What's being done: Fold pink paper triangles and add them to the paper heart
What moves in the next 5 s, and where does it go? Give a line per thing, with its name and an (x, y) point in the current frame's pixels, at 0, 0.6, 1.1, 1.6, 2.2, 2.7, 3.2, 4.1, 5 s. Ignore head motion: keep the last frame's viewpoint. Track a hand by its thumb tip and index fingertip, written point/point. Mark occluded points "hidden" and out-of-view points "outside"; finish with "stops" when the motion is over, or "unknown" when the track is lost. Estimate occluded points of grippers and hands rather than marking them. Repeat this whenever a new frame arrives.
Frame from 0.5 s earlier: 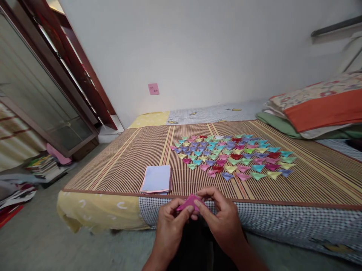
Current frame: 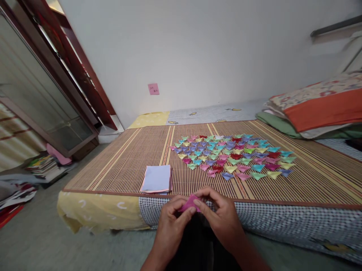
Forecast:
pink folded paper triangle: (190, 204) (189, 199) (188, 200) (188, 205) (187, 206) (190, 208) (191, 208) (190, 179) (180, 152)
left hand: (196, 206)/(198, 214) (189, 198)/(189, 206) (191, 200)/(192, 210) (195, 202)/(192, 214) (195, 204)/(194, 217) (196, 206)/(193, 220) (198, 207)/(194, 216) (183, 175)/(187, 185) (181, 152)/(180, 153)
right hand: (196, 199)/(193, 200) (191, 201)/(192, 210) (198, 196)/(195, 216) (195, 200)/(190, 197) (194, 198)/(195, 205) (192, 200)/(191, 206) (196, 197)/(198, 205) (189, 169)/(192, 175) (181, 152)/(182, 152)

